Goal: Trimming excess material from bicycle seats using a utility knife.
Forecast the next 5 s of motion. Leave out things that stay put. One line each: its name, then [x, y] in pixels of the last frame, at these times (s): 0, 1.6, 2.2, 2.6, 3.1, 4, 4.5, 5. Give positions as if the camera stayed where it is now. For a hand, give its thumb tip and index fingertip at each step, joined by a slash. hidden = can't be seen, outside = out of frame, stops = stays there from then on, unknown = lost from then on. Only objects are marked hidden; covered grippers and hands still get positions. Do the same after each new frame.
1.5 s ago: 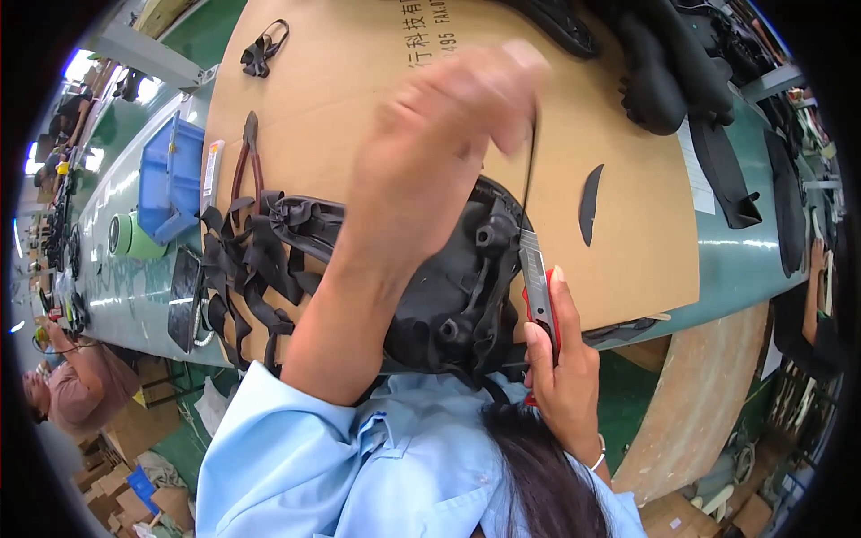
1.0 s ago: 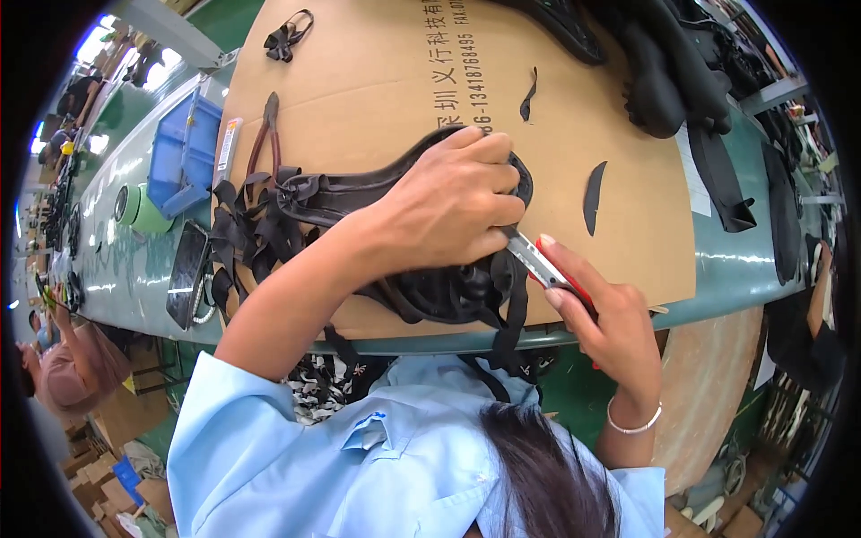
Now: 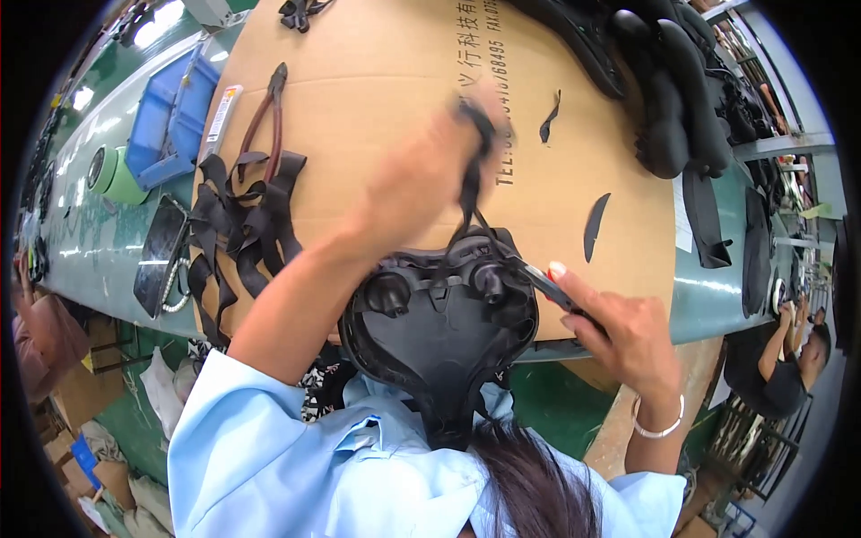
red utility knife: [557, 295] [612, 266] [617, 268] [594, 279] [535, 250] [556, 355] [542, 358] [594, 356]
black bicycle seat: [439, 330] outside hidden hidden hidden hidden hidden hidden
black bicycle seat with green dot: hidden outside [447, 39] [453, 214] [432, 207] [467, 222] stops
long black trim strip: [472, 175] [370, 71] stops
left hand: [489, 71]/[497, 158] [504, 7]/outside [337, 15]/[363, 5] [387, 170]/[365, 159] [514, 249]/[493, 247] [483, 235]/[469, 239] [469, 293]/[471, 282] [478, 281]/[471, 274]
right hand: [575, 323]/[562, 269] [598, 266]/[610, 250] [601, 268]/[613, 250] [556, 301]/[584, 273] [528, 284]/[554, 248] [558, 385]/[566, 338] [547, 380]/[561, 346] [603, 376]/[579, 342]

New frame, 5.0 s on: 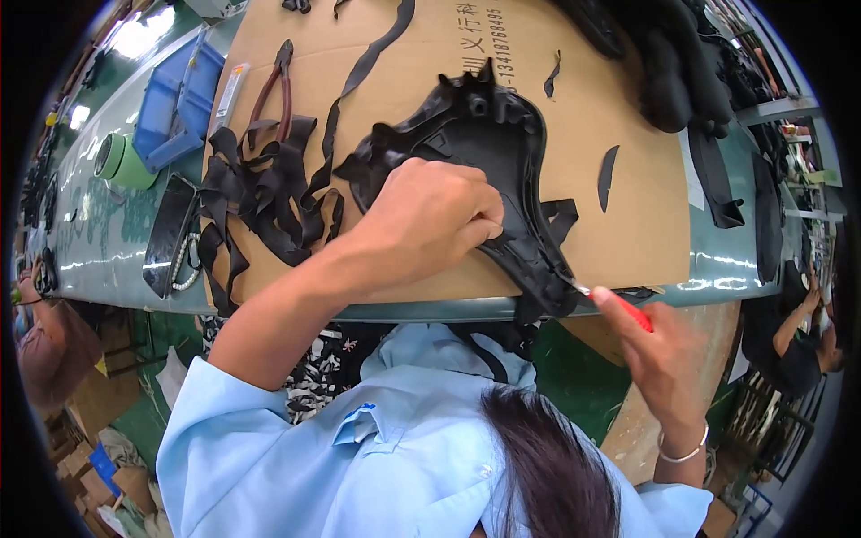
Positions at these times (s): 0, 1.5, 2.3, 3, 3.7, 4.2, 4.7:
red utility knife: [616, 305] [579, 151] [546, 265] [553, 196] [569, 219] [556, 248] [552, 254]
black bicycle seat with green dot: [478, 175] [407, 162] [397, 146] [425, 125] [455, 123] [478, 133] [444, 137]
long black trim strip: hidden hidden [486, 205] [490, 186] [531, 144] [505, 116] [514, 116]
left hand: [490, 230]/[483, 224] [506, 194]/[479, 195] [461, 171]/[461, 196] [458, 180]/[444, 205] [538, 138]/[508, 120] [535, 27]/[530, 51] [504, 91]/[487, 91]
right hand: [626, 328]/[600, 288] [565, 185]/[568, 153] [543, 300]/[561, 236] [583, 229]/[548, 173] [565, 247]/[573, 186] [563, 271]/[571, 208] [546, 273]/[559, 220]

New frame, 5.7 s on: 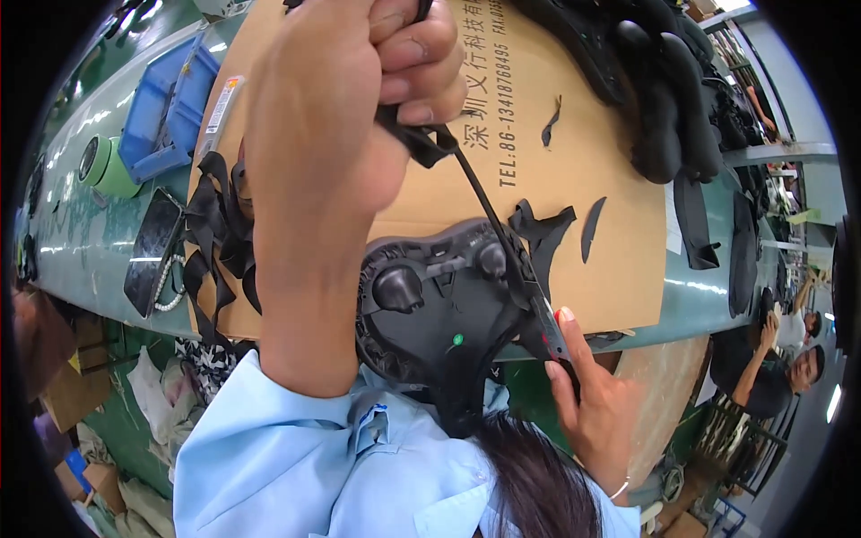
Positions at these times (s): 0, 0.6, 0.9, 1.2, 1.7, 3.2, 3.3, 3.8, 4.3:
red utility knife: [553, 336] [654, 220] [633, 265] [589, 289] [594, 281] [559, 266] [548, 279] [538, 370] [533, 354]
black bicycle seat with green dot: [441, 316] [457, 222] outside hidden hidden hidden hidden hidden hidden
black bicycle seat: hidden outside outside outside outside [468, 198] [468, 200] [468, 224] [474, 234]
long black trim strip: [437, 145] [418, 101] stops
left hand: outside/[348, 35] [438, 161]/[433, 161] outside outside outside [497, 256]/[480, 245] [495, 257]/[478, 251] [501, 224]/[491, 225] [452, 288]/[460, 272]
right hand: [551, 375]/[561, 319] [608, 241]/[660, 200] [618, 263]/[637, 247] [559, 290]/[579, 274] [571, 278]/[591, 258] [536, 293]/[582, 237] [546, 305]/[578, 249] [532, 401]/[541, 352] [527, 376]/[554, 342]

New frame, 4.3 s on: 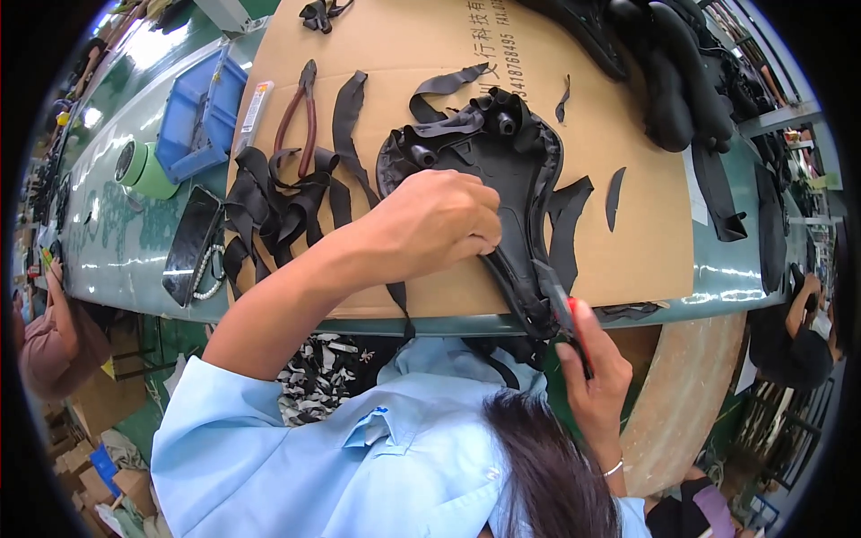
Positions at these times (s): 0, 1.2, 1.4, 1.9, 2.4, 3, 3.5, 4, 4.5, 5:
red utility knife: [565, 317] [524, 339] [583, 302] [531, 123] [543, 255] [545, 251] [559, 233] [560, 230] [551, 295] [573, 264]
black bicycle seat: [491, 188] [500, 218] [496, 216] [406, 221] [385, 226] [396, 208] [434, 207] [457, 197] [544, 151] [475, 196]
long black trim strip: hidden hidden hidden hidden [453, 243] [472, 201] [497, 186] [544, 146] [546, 57] [548, 192]
left hand: [479, 253]/[485, 237] [562, 204]/[554, 203] [550, 178]/[541, 171] [487, 227]/[484, 213] [471, 249]/[453, 246] [469, 211]/[454, 205] [490, 191]/[465, 203] [556, 132]/[543, 156] [616, 92]/[600, 97] [529, 201]/[526, 182]
right hand: [561, 343]/[584, 301] [536, 343]/[532, 289] [564, 322]/[552, 292] [517, 165]/[523, 148] [563, 293]/[551, 237] [570, 292]/[556, 239] [580, 270]/[564, 212] [568, 268]/[567, 213] [546, 324]/[568, 269] [572, 265]/[567, 225]

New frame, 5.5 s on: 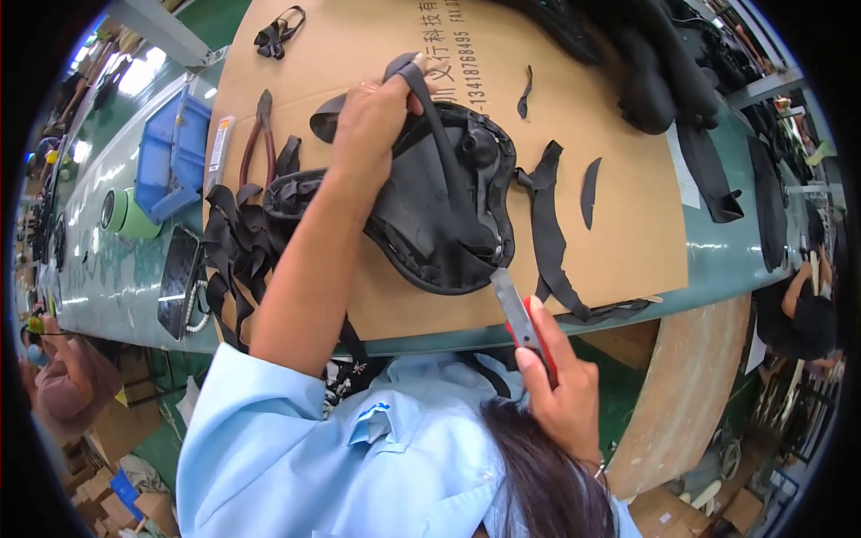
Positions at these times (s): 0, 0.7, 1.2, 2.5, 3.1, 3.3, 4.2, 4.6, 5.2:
red utility knife: [522, 327] [554, 290] [574, 247] [571, 279] [523, 220] [498, 192] [513, 231] [522, 222] [504, 176]
black bicycle seat: [428, 202] [405, 296] [465, 310] hidden hidden hidden hidden hidden hidden
black bicycle seat: hidden hidden hidden outside [468, 192] [445, 179] [442, 177] [439, 178] [444, 170]
long black trim strip: [433, 121] [401, 157] [390, 217] [354, 118] stops
left hand: [389, 52]/[414, 65] [286, 31]/[355, 114] [459, 279]/[431, 247] [364, 17]/outside [487, 214]/[469, 216] [484, 209]/[473, 218] [454, 206]/[443, 211] [458, 215]/[448, 218] [484, 210]/[476, 211]
right hand: [532, 354]/[544, 301] [576, 326]/[565, 266] [537, 288]/[600, 226] [546, 283]/[570, 264] unknown

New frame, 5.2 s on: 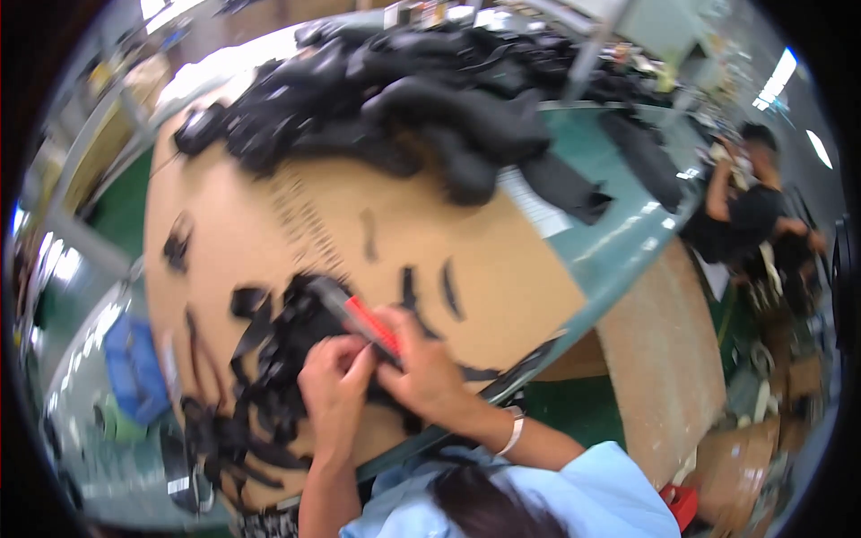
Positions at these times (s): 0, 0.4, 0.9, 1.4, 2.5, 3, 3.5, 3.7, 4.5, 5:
red utility knife: [363, 320] [415, 354] [401, 372] [454, 403] [439, 407] [507, 359] [429, 426] [432, 444] [404, 332] [395, 375]
black bicycle seat: [320, 336] [327, 344] [327, 366] [340, 346] [340, 348] [337, 358] [350, 365] [345, 373] [303, 380] [307, 390]
left hand: [363, 351]/[359, 354] [366, 359]/[358, 367] [353, 384]/[343, 388] [339, 371]/[329, 374] [360, 387]/[358, 382] [383, 382]/[375, 382] [393, 344]/[384, 341] [380, 337]/[370, 339] [346, 371]/[334, 372] [333, 378]/[330, 380]
right hand: [374, 362]/[379, 307] [432, 367]/[411, 327] [430, 389]/[399, 353] [468, 423]/[444, 382] [466, 418]/[425, 400] [509, 395]/[482, 358] [427, 427]/[421, 385] [437, 442]/[422, 399] [411, 352]/[399, 315] [436, 392]/[385, 362]

